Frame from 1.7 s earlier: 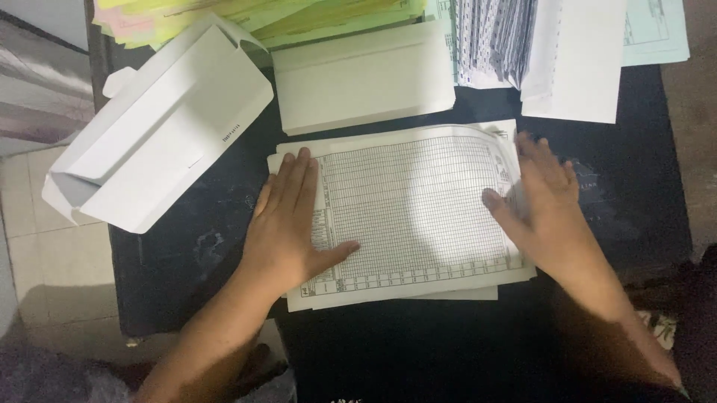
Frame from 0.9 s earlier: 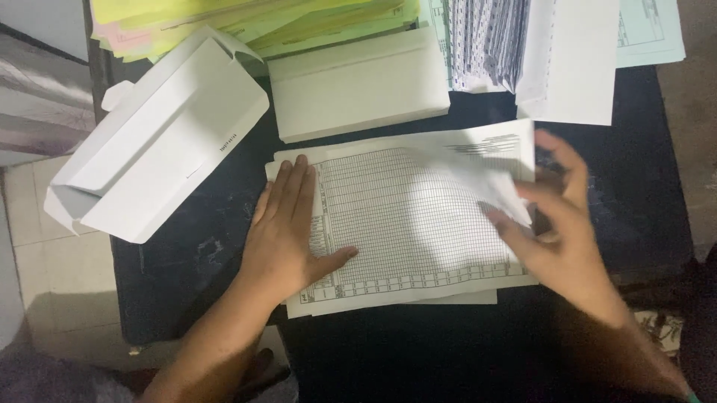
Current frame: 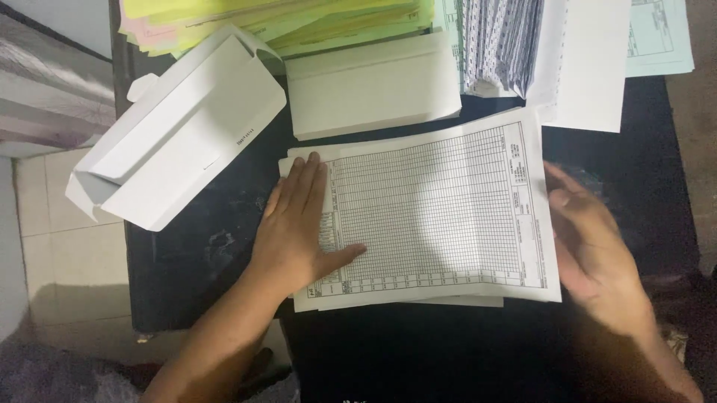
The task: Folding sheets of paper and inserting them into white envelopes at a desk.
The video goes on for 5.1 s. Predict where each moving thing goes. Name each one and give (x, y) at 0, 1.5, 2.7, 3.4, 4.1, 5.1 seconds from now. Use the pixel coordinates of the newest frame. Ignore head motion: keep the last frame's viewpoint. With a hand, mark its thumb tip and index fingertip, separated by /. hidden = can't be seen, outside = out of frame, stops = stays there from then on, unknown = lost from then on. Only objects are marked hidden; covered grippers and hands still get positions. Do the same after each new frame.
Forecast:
stack of printed forms: (420, 217) (421, 205) (427, 210) (395, 220) stops
left hand: (364, 249)/(322, 166) (276, 238)/(257, 218) (289, 230)/(279, 207) (304, 227)/(303, 204) (307, 238)/(247, 197) (337, 142)/(335, 117)
right hand: (549, 201)/(519, 162) (536, 207)/(588, 169) (537, 203)/(556, 183) (499, 211)/(502, 163) (500, 224)/(540, 156) (444, 118)/(428, 109)

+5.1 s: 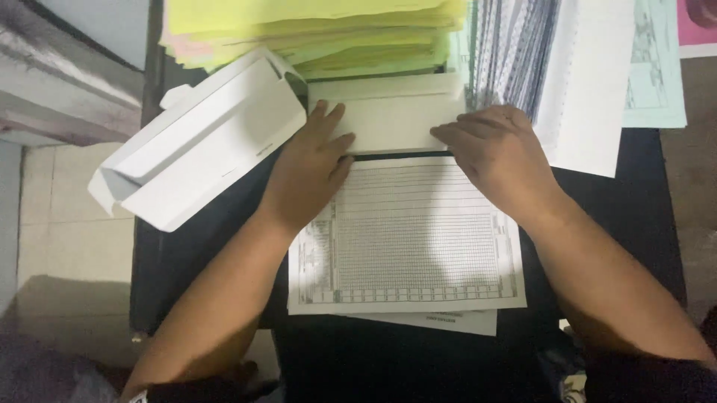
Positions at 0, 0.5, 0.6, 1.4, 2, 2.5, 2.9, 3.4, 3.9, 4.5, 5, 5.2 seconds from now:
white envelope: (390, 112) (434, 106) (458, 139) (440, 157) (444, 120) (668, 86) (590, 94) (580, 101) stops
printed sheet with tables: hidden hidden hidden hidden (355, 126) (344, 125) (355, 129) (392, 158) (375, 187) (413, 180) (400, 171) (395, 171)
left hand: (351, 159)/(351, 136) (360, 167)/(366, 151) (393, 196)/(404, 186) (385, 195)/(379, 148) (351, 157)/(347, 144) (332, 145)/(337, 133) (343, 151)/(345, 137) (383, 183)/(377, 169) (374, 218)/(384, 201) (412, 244)/(386, 185) (363, 183)/(381, 174) (377, 187)/(392, 171)
right hand: (452, 146)/(439, 137) (455, 170)/(453, 164) (438, 171)/(426, 177) (423, 181)/(418, 158) (479, 147)/(490, 101) (711, 103)/(711, 93) (606, 89)/(635, 69) (448, 199)/(441, 163) (430, 209)/(425, 195) (416, 228)/(418, 203) (415, 218)/(407, 202) (424, 214)/(411, 207)

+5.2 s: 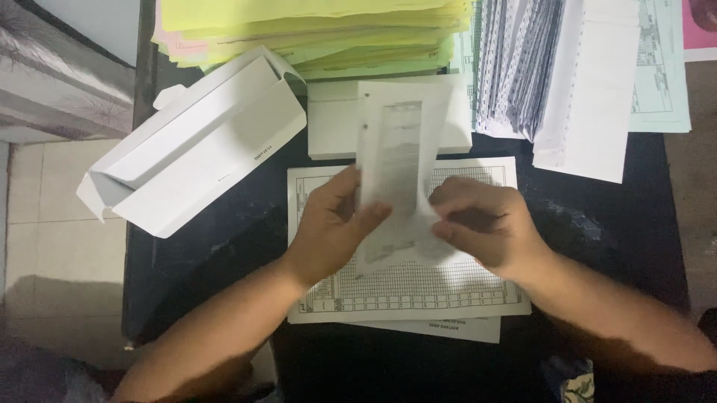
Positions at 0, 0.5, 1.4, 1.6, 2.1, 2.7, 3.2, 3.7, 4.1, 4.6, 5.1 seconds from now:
printed sheet with tables: (401, 177) (417, 147) (424, 242) (416, 236) (415, 243) stops
left hand: (383, 194)/(398, 177) (310, 145)/(315, 169) (306, 240)/(296, 216) (307, 238)/(291, 203) (323, 240)/(284, 198) (418, 263)/(407, 192) (412, 264)/(390, 191) (407, 267)/(370, 182) (394, 273)/(342, 177) (358, 278)/(294, 190) (439, 297)/(446, 202)
right hand: (430, 220)/(417, 214) (545, 149)/(546, 163) (527, 218)/(530, 239) (517, 214)/(548, 250) (515, 220)/(531, 212) (418, 256)/(413, 193) (415, 257)/(415, 189) (433, 246)/(453, 171) (452, 237)/(474, 169) stops

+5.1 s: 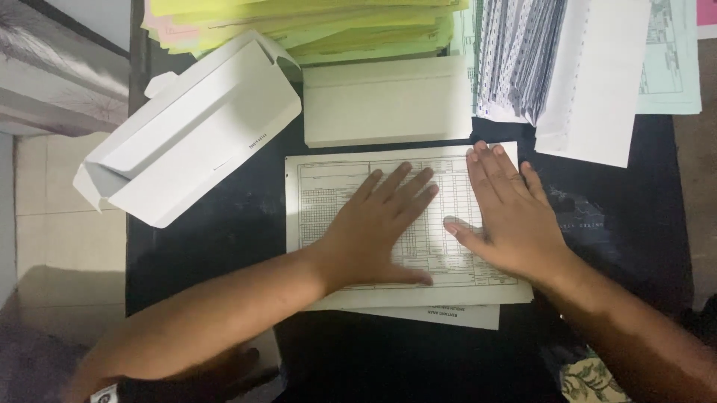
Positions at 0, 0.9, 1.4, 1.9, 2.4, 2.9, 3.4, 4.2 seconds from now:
white envelope: (388, 98) (388, 98) (400, 107) (435, 192) (423, 142) (408, 147) (473, 99) (601, 75)
left hand: (434, 283)/(441, 188) (427, 284)/(429, 205) (413, 265)/(421, 206) (401, 217)/(385, 162) (351, 166)/(340, 155) (375, 179)/(383, 183) (352, 156)/(356, 128) (355, 156)/(364, 136)
right hand: (448, 224)/(470, 155) (442, 141)/(429, 118) (466, 105)/(455, 102) (501, 143)/(488, 152) (505, 181)/(501, 90) (442, 185)/(487, 95) (511, 129)/(556, 53) (625, 69)/(649, 40)

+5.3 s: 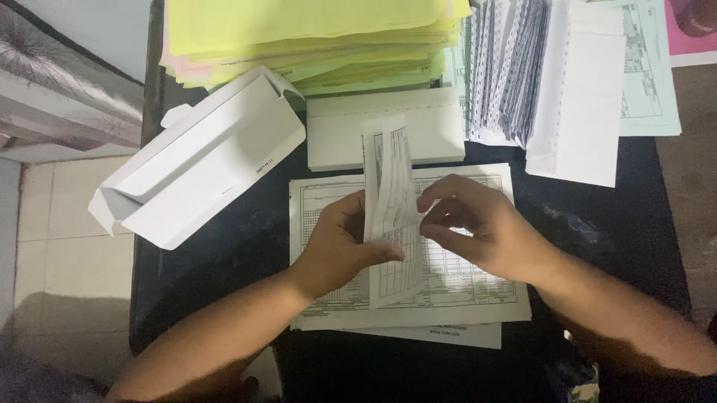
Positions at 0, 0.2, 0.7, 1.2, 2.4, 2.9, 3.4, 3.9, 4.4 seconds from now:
printed sheet with fine grid: (391, 213) (384, 220) (416, 206) (418, 140) (401, 250) stops
left hand: (418, 254)/(404, 216) (402, 271)/(405, 213) (409, 229)/(408, 207) (337, 165)/(346, 180) (312, 245)/(271, 229) (413, 306)/(394, 220) (428, 284)/(411, 201) (413, 289)/(389, 198) (378, 296)/(350, 201)
right hand: (431, 232)/(417, 205) (429, 250)/(407, 204) (432, 238)/(416, 188) (496, 159)/(486, 150) (493, 228)/(550, 180) (422, 258)/(421, 197) (417, 259)/(413, 199) (414, 260)/(416, 196) (414, 259)/(423, 188)

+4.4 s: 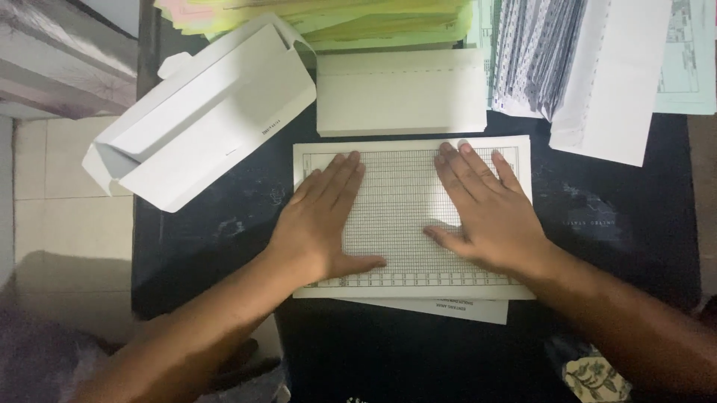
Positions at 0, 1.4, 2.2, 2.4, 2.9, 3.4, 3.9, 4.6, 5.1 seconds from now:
white envelope: (401, 90) (401, 90) (401, 90) (401, 90) (420, 97) (471, 198) (458, 206) (452, 151) (461, 146)
left hand: (384, 265)/(359, 166) (375, 234)/(341, 156) (375, 227)/(324, 148) (396, 209)/(380, 151) (391, 161)/(393, 121) (417, 187)/(414, 130) (431, 216)/(417, 132) (409, 182)/(392, 122) (378, 154)/(369, 111)
right hand: (423, 230)/(436, 157) (462, 217)/(488, 149) (485, 212)/(507, 147) (479, 172)/(472, 129) (497, 110)/(485, 103) (554, 119)/(540, 128) (493, 162)/(552, 85) (471, 179)/(480, 117) (475, 174)/(471, 137)

